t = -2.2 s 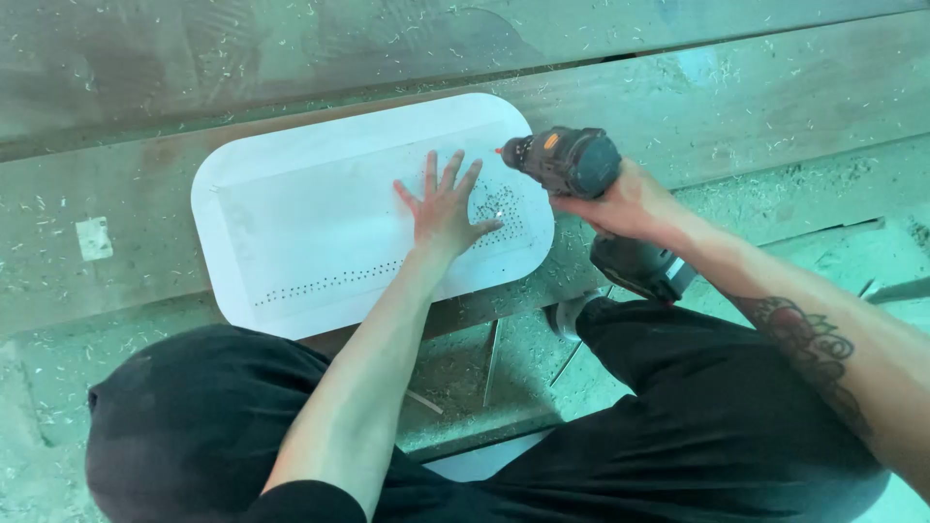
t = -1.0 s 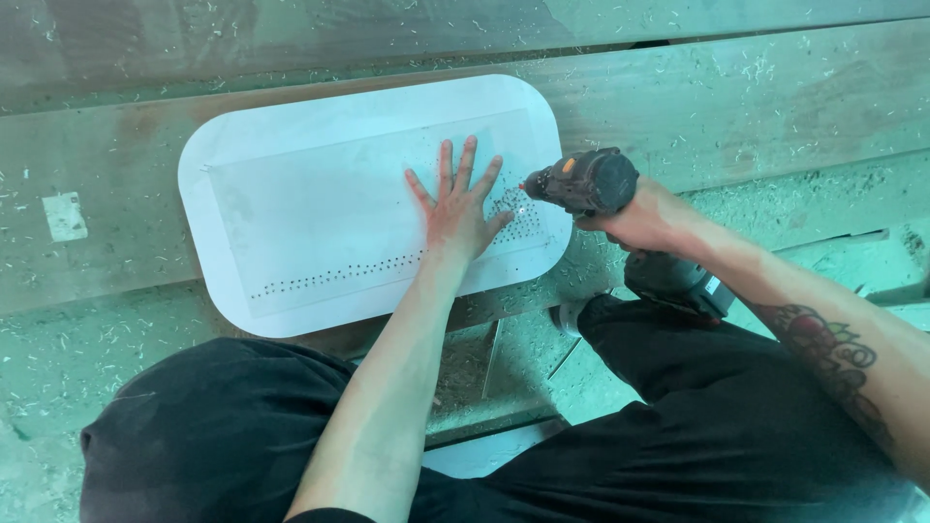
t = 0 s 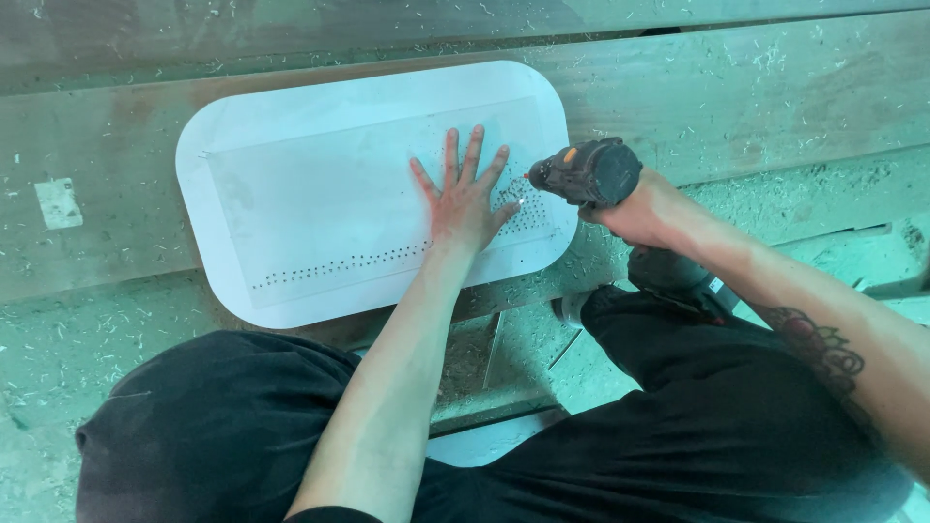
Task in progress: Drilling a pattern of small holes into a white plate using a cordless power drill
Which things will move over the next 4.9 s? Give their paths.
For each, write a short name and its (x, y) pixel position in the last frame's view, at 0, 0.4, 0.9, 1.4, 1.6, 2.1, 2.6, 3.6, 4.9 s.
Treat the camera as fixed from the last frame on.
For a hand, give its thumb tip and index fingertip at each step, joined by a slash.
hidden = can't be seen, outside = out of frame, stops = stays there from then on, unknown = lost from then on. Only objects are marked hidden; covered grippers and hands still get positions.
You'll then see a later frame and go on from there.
black cordless drill: (628, 206) (627, 206) (626, 207) (627, 206) (627, 208) (631, 207) (631, 211) (652, 204) (638, 206)
right hand: (571, 214)/(574, 205) (569, 216)/(570, 204) (572, 215)/(573, 198) (571, 217)/(569, 194) (571, 218)/(568, 193) (583, 221)/(577, 191) (583, 223)/(576, 187) (607, 198)/(622, 227) (588, 205)/(605, 212)

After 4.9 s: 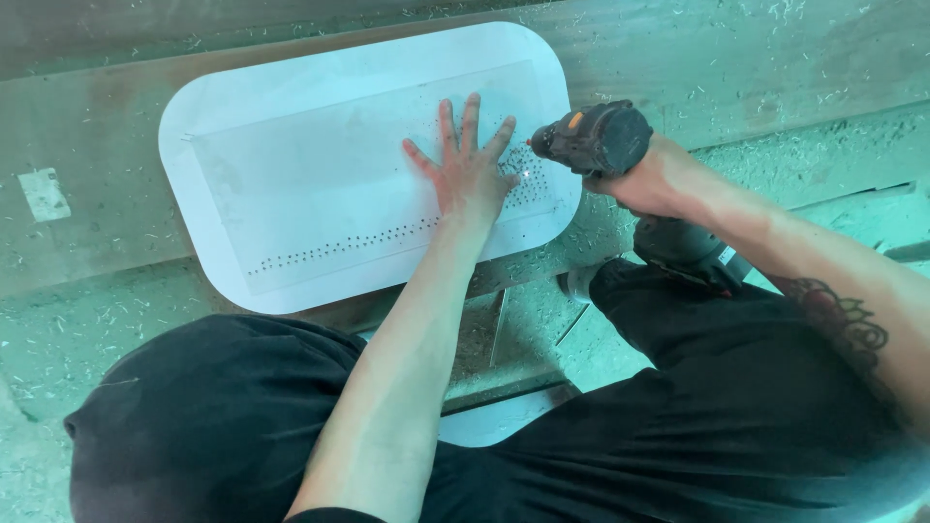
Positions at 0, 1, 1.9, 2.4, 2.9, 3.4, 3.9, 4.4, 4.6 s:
black cordless drill: (634, 177) (633, 174) (635, 174) (636, 173) (640, 173) (650, 168) (641, 173) stops
right hand: (581, 178)/(600, 185) (578, 184)/(586, 166) (574, 189)/(570, 150) (590, 178)/(571, 148) (589, 171)/(610, 179) (612, 167)/(622, 189) (600, 171)/(616, 192) stops

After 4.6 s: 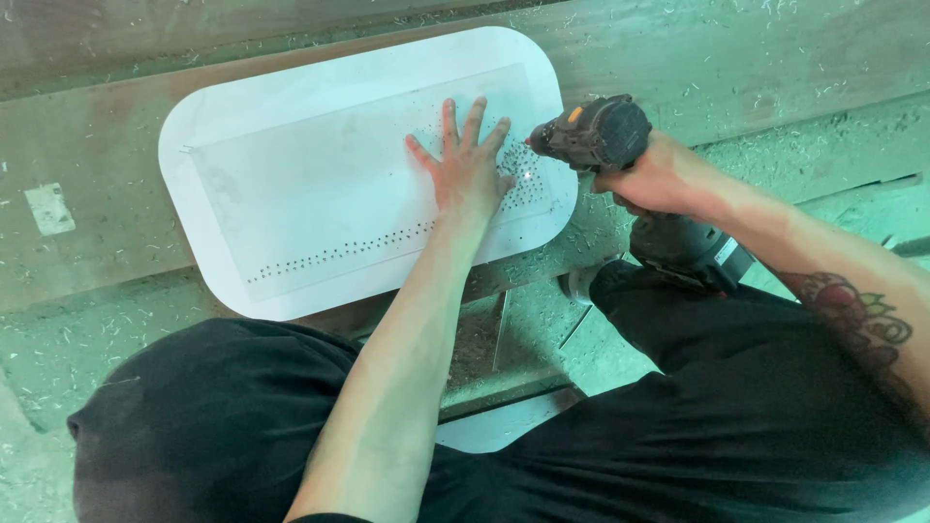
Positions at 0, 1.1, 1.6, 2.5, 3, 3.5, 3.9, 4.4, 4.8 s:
black cordless drill: (634, 171) (631, 173) (632, 163) (636, 161) (636, 162) (630, 164) (632, 164) (662, 156) (716, 155)
left hand: (512, 182)/(507, 126) (514, 183)/(507, 118) (516, 178)/(508, 117) (517, 179)/(509, 117) (516, 181)/(509, 115) (514, 179)/(507, 114) (512, 181)/(507, 116) (515, 177)/(504, 112) (504, 194)/(486, 127)
right hand: (592, 164)/(610, 188) (590, 175)/(606, 193) (583, 171)/(597, 179) (581, 176)/(590, 165) (579, 179)/(583, 158) (571, 181)/(570, 152) (583, 174)/(578, 150) (615, 173)/(616, 180) (676, 169)/(692, 179)

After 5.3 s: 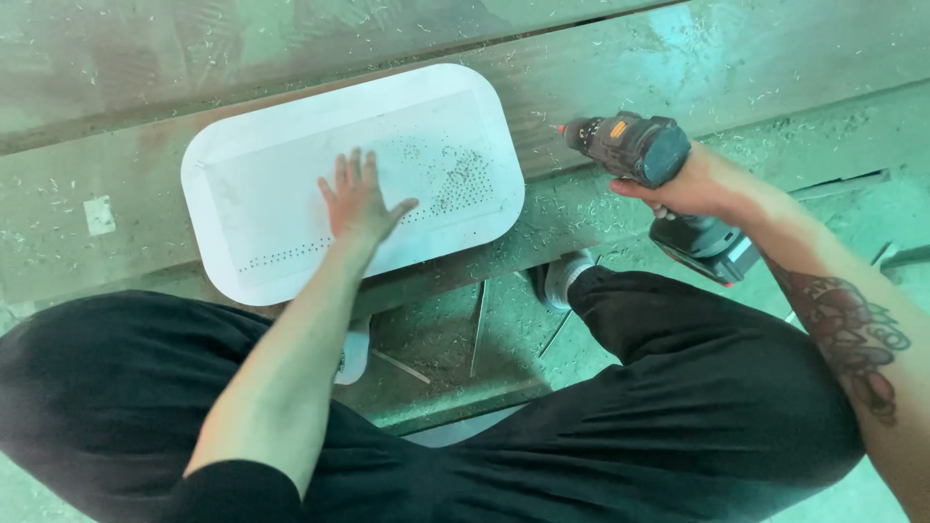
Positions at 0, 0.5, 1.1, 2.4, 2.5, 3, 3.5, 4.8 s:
black cordless drill: (661, 179) (673, 44) (647, 101) stops
clear acrylic sheet: (352, 187) (364, 175) (335, 113) outside outside outside (323, 46) outside
left hand: (417, 200)/(372, 154) (377, 207)/(348, 122) (314, 58)/(319, 56) outside outside outside outside outside
right hand: (607, 179)/(646, 200) outside/(655, 28) (626, 96)/(672, 97) (418, 135)/(400, 101) (399, 116)/(376, 69) (382, 136)/(357, 106) (57, 328)/(7, 222) outside/(34, 170)

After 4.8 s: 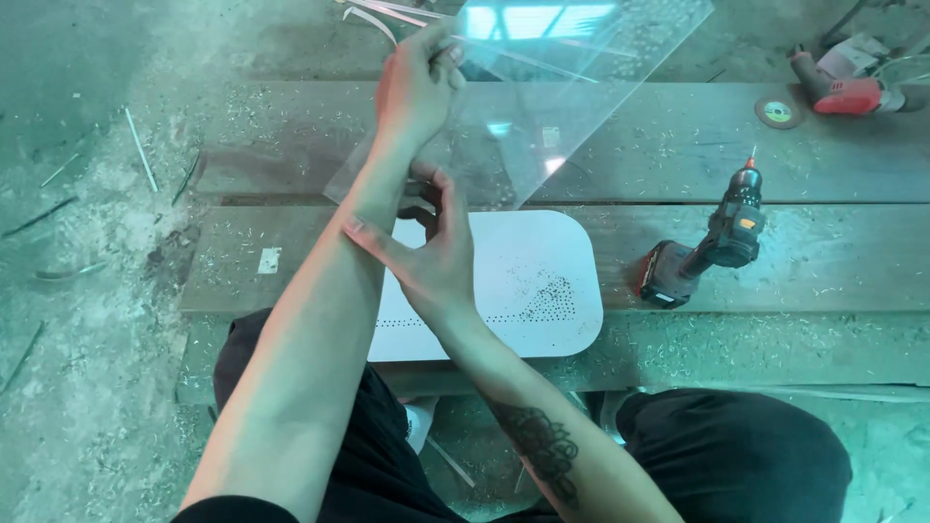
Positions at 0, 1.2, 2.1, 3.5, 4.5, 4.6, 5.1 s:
clear acrylic sheet: (516, 94) (453, 143) (448, 158) (426, 162) (413, 182) (411, 178) (413, 186)
left hand: (446, 54)/(459, 28) (383, 89)/(419, 40) (361, 83)/(365, 82) (381, 94)/(410, 53) (389, 129)/(434, 90) (381, 125)/(421, 92) (388, 127)/(425, 95)
right hand: (355, 232)/(404, 166) (661, 225)/(661, 174) (630, 222)/(665, 178) (597, 213)/(604, 206) (584, 207)/(599, 180) (607, 219)/(620, 167) (569, 232)/(579, 177)

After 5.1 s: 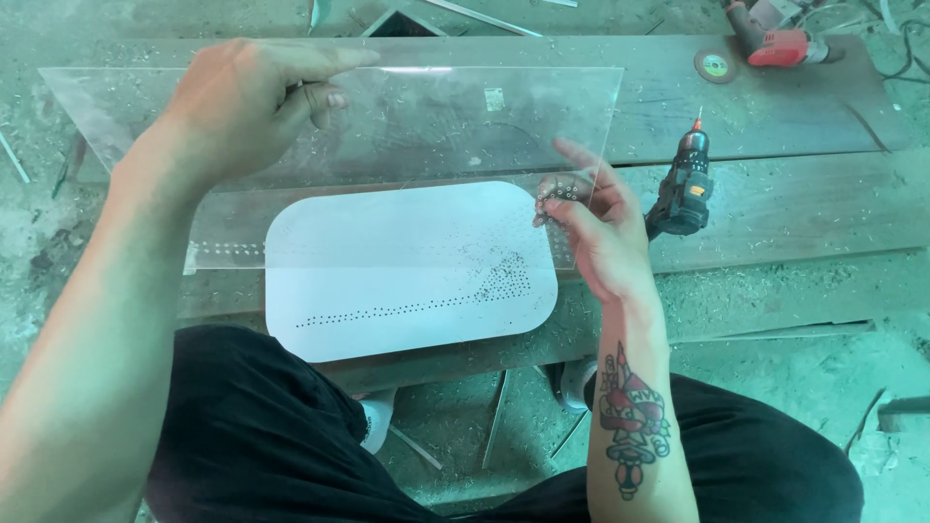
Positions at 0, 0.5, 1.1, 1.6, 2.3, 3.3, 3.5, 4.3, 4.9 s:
clear acrylic sheet: (366, 167) (364, 165) (310, 104) (294, 135) (276, 104) (312, 101) (305, 101) (390, 156) (391, 193)
white rounded rectangular plate: (411, 272) (411, 272) (411, 272) (412, 235) (375, 170) (398, 213) (409, 212) (418, 234) (418, 234)
left hand: (327, 96)/(370, 52) (323, 98)/(364, 58) (302, 87)/(299, 77) (304, 149)/(301, 144) (310, 167)/(305, 162) (325, 178)/(316, 174) (331, 131)/(317, 125) (377, 110)/(387, 84) (383, 151)/(397, 145)
right hand: (550, 208)/(558, 143) (553, 202)/(575, 148) (537, 261)/(551, 272) (469, 289)/(467, 323) (442, 210)/(444, 232) (447, 240)/(451, 266) (438, 255)/(445, 279) (456, 311)/(448, 323) (571, 188)/(572, 180)

